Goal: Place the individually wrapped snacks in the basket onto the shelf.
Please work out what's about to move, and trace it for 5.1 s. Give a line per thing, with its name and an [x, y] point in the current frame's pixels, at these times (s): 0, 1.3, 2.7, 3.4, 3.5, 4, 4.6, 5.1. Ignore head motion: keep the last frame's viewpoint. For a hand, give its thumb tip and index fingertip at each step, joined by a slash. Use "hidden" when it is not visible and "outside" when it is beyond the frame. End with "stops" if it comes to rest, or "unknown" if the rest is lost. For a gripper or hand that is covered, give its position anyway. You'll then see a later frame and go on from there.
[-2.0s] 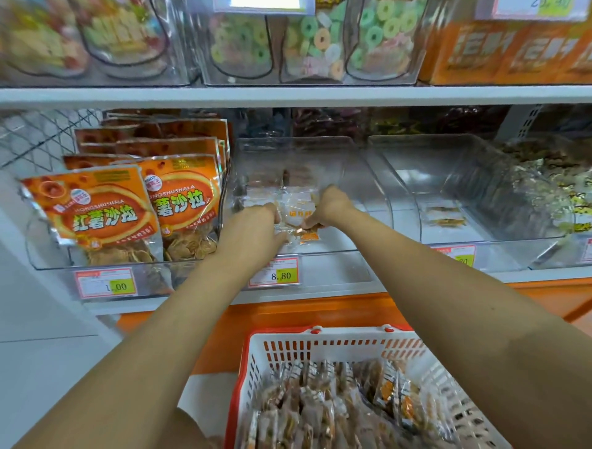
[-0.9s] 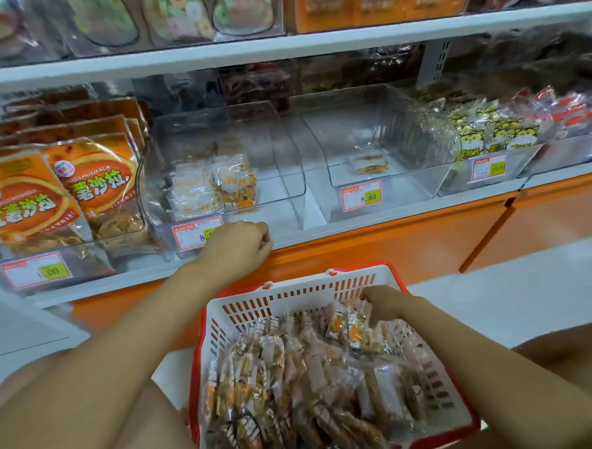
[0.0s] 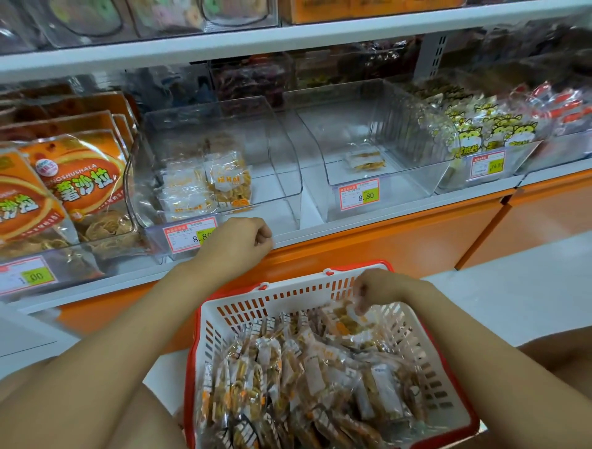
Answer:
clear-wrapped snack with white and orange label: [346, 317] [232, 190] [234, 195] [234, 195] [234, 195] [234, 195] hidden hidden
clear-wrapped snack with white and orange label: hidden hidden hidden [356, 330] [356, 323] [320, 282] [265, 179] [232, 197]
left hand: [274, 238]/[271, 234] [208, 197]/[196, 213] [285, 236]/[268, 248] [273, 241]/[266, 232] [273, 243]/[267, 233] [312, 273]/[308, 272] [227, 172]/[235, 194] [207, 198]/[206, 205]
right hand: [355, 314]/[361, 305] [236, 188]/[248, 180] [328, 275]/[338, 285] [358, 338]/[355, 327] [359, 336]/[359, 326] [319, 279]/[322, 269] [281, 185]/[291, 181] [246, 199]/[253, 189]

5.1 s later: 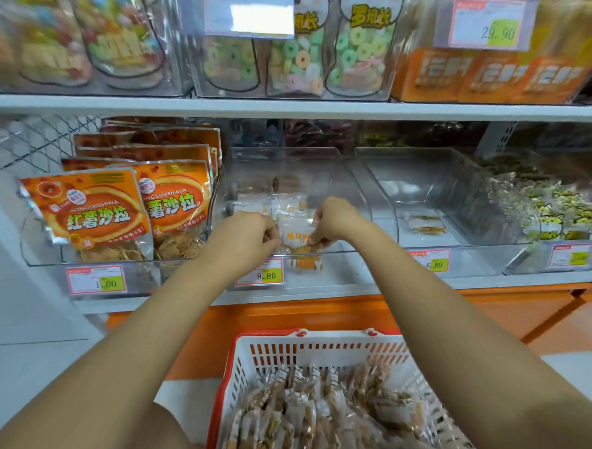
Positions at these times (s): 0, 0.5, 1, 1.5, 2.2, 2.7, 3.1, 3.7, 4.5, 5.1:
clear-wrapped snack with white and orange label: hidden hidden hidden [373, 384] [374, 371] [384, 311] [365, 245] [328, 210] [306, 256] [302, 255]
left hand: [279, 238]/[276, 245] [277, 244]/[279, 243] [347, 305]/[325, 310] [325, 301]/[323, 292] [333, 315]/[323, 310] [382, 323]/[362, 321] [350, 263]/[344, 260] [292, 239]/[290, 217] [285, 226]/[285, 227] [301, 240]/[289, 229]
right hand: [308, 243]/[319, 236] [305, 236]/[324, 210] [365, 304]/[386, 320] [388, 378]/[372, 362] [380, 359]/[371, 352] [398, 270]/[403, 285] [389, 251]/[388, 219] [318, 205]/[351, 197] [316, 260]/[325, 251] [309, 234]/[321, 238]

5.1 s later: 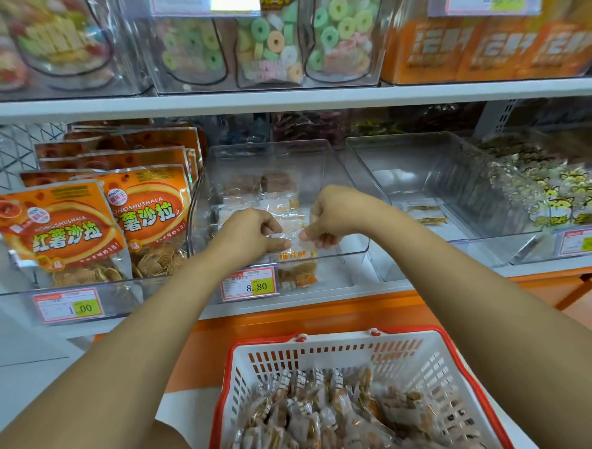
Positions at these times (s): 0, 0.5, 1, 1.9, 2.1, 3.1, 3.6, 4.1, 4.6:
clear-wrapped snack with white and orange label: hidden hidden hidden hidden hidden [370, 386] [378, 379] [407, 324] [342, 225]
left hand: [293, 244]/[280, 232] [289, 239]/[278, 220] [308, 235]/[293, 244] [331, 262]/[318, 271] [335, 269]/[317, 278] [322, 283]/[319, 280] [324, 283]/[323, 274] [373, 330]/[372, 330] [318, 213]/[328, 219]
right hand: [300, 238]/[314, 240] [291, 265]/[294, 275] [306, 253]/[315, 264] [384, 393]/[352, 369] [377, 393]/[351, 367] [392, 372]/[363, 360] [389, 359]/[375, 359] [433, 294]/[434, 300] [350, 224]/[340, 195]

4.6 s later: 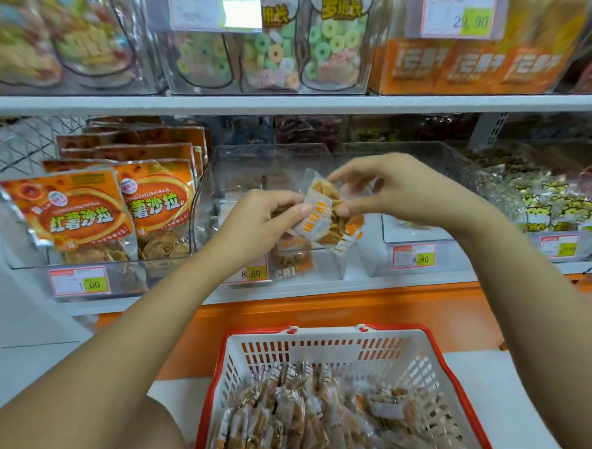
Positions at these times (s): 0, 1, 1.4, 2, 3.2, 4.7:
clear-wrapped snack with white and orange label: [328, 216] [301, 253] [293, 259] [288, 259] [291, 251] [291, 251]
clear-wrapped snack with white and orange label: hidden hidden hidden hidden [356, 385] [308, 186]
left hand: [308, 206]/[317, 212] [282, 224]/[276, 222] [280, 230]/[278, 237] [287, 229]/[283, 216] [326, 305]/[310, 301] [286, 222]/[268, 218]
right hand: [336, 216]/[329, 190] [315, 244]/[311, 237] [303, 254]/[315, 246] [295, 247]/[311, 238] [347, 363]/[358, 363] [311, 167]/[312, 169]

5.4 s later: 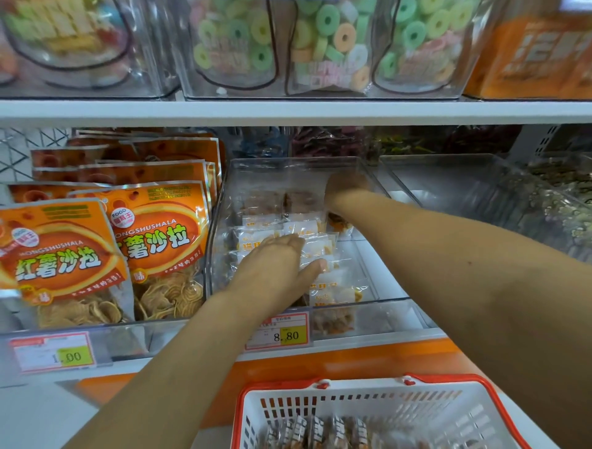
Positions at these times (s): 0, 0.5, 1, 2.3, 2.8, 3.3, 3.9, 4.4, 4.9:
clear-wrapped snack with white and orange label: [338, 218] [334, 220] [335, 221] [334, 196] [335, 202] [336, 209] [340, 213] stops
left hand: [324, 258]/[300, 248] [304, 209]/[320, 192] [344, 218]/[348, 193] [332, 190]/[327, 189] unknown
right hand: [337, 195]/[339, 197] [329, 233]/[325, 218] [341, 226]/[340, 221] unknown

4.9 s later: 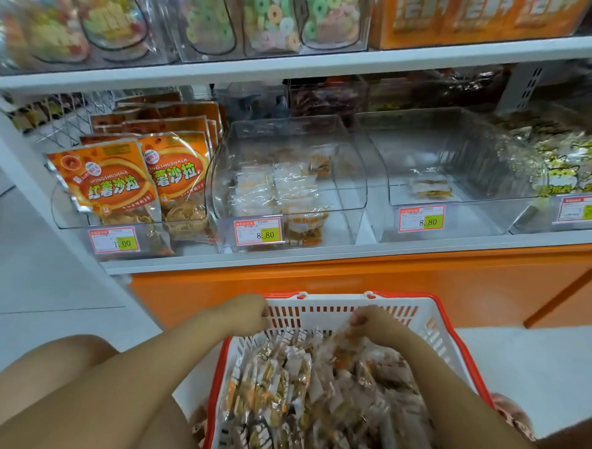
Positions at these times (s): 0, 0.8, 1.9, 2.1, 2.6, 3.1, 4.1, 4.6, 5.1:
clear-wrapped snack with white and orange label: [346, 341] [351, 153] [320, 166] [318, 167] [319, 167] [317, 169] [321, 166] stops
clear-wrapped snack with white and orange label: hidden hidden hidden hidden hidden hidden [397, 419] [398, 363] [366, 249]
left hand: [270, 320]/[261, 328] [306, 184]/[302, 166] [280, 187]/[281, 179] [279, 187]/[282, 178] [278, 187]/[279, 181] [277, 188]/[279, 182] [303, 363]/[292, 364] [361, 361]/[359, 321] [363, 246]/[351, 271]
right hand: [348, 329]/[353, 332] [346, 164]/[351, 155] [315, 159]/[316, 162] [318, 166]/[315, 160] [317, 148]/[317, 140] [311, 159]/[311, 164] outside/[397, 395] [394, 353]/[407, 344] [381, 205]/[368, 233]

